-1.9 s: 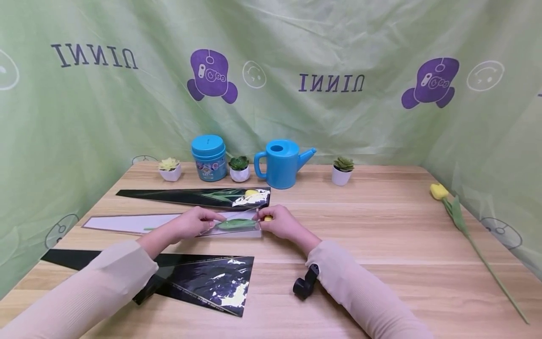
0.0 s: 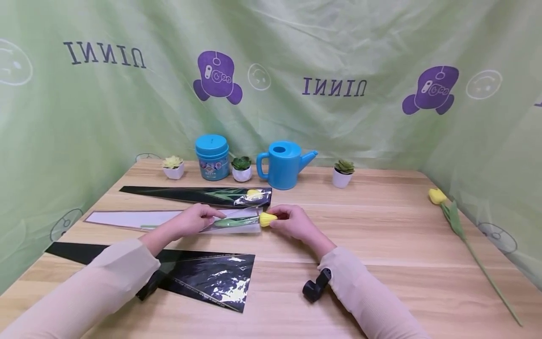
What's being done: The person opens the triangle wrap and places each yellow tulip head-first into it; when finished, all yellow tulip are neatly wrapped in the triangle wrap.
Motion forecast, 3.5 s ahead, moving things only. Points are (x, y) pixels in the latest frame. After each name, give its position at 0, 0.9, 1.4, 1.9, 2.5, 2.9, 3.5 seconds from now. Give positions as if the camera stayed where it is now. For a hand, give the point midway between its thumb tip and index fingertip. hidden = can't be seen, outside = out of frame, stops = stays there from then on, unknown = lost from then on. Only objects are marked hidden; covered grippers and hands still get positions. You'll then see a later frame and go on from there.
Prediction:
yellow tulip: (215, 224) (208, 225) (202, 225) (198, 222) (193, 219) stops
left hand: (218, 220) (221, 219) (222, 218) (221, 215) (218, 216) (215, 214) (220, 238)
right hand: (268, 220) (263, 216) (259, 218) (256, 217) (270, 215) (350, 213) (448, 236)

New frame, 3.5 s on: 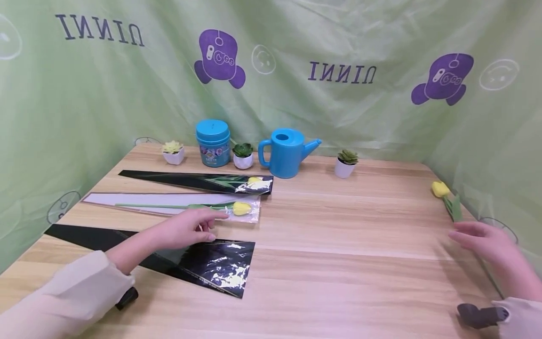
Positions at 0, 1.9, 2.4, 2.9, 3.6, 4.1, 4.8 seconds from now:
yellow tulip: (468, 237) hidden (455, 233) (424, 215) (371, 210) (342, 211) (319, 218)
black triangular flower wrap: (180, 256) (178, 252) (179, 251) (179, 248) (180, 249) (183, 244) (183, 245)
left hand: (220, 228) (228, 258) (231, 253) (235, 246) stops

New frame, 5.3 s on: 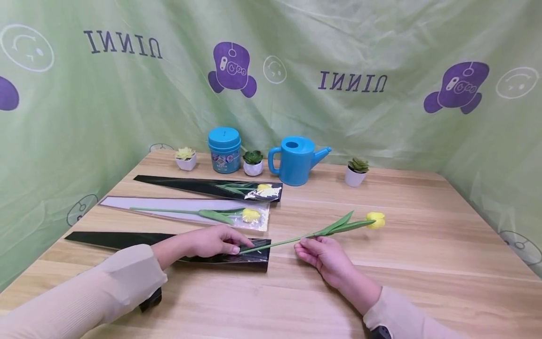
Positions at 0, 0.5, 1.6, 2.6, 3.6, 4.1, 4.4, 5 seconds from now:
yellow tulip: (310, 236) (294, 238) (293, 238) (294, 241) (274, 246) (262, 247) (258, 247) (255, 250)
right hand: (301, 243) (288, 257) (320, 223) (322, 235) (299, 240) (286, 241) (280, 240) (292, 250)

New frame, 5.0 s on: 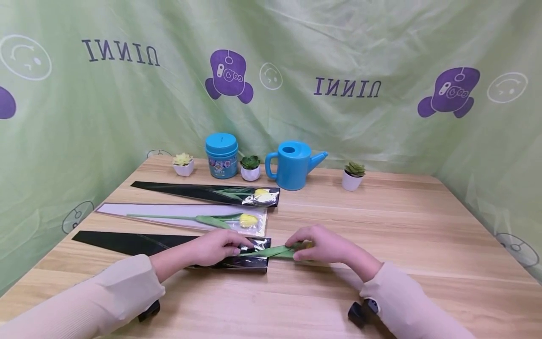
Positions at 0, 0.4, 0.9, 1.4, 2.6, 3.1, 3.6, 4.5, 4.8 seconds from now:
yellow tulip: (252, 254) (253, 254) (248, 253) (240, 250) (232, 249) (231, 249) (230, 251) (218, 248) (218, 248)
left hand: (245, 250) (246, 251) (248, 249) (249, 246) (250, 241) stops
right hand: (289, 254) (297, 257) (295, 256) (285, 251) (271, 248) (269, 247) (288, 251) (275, 246) (276, 245)

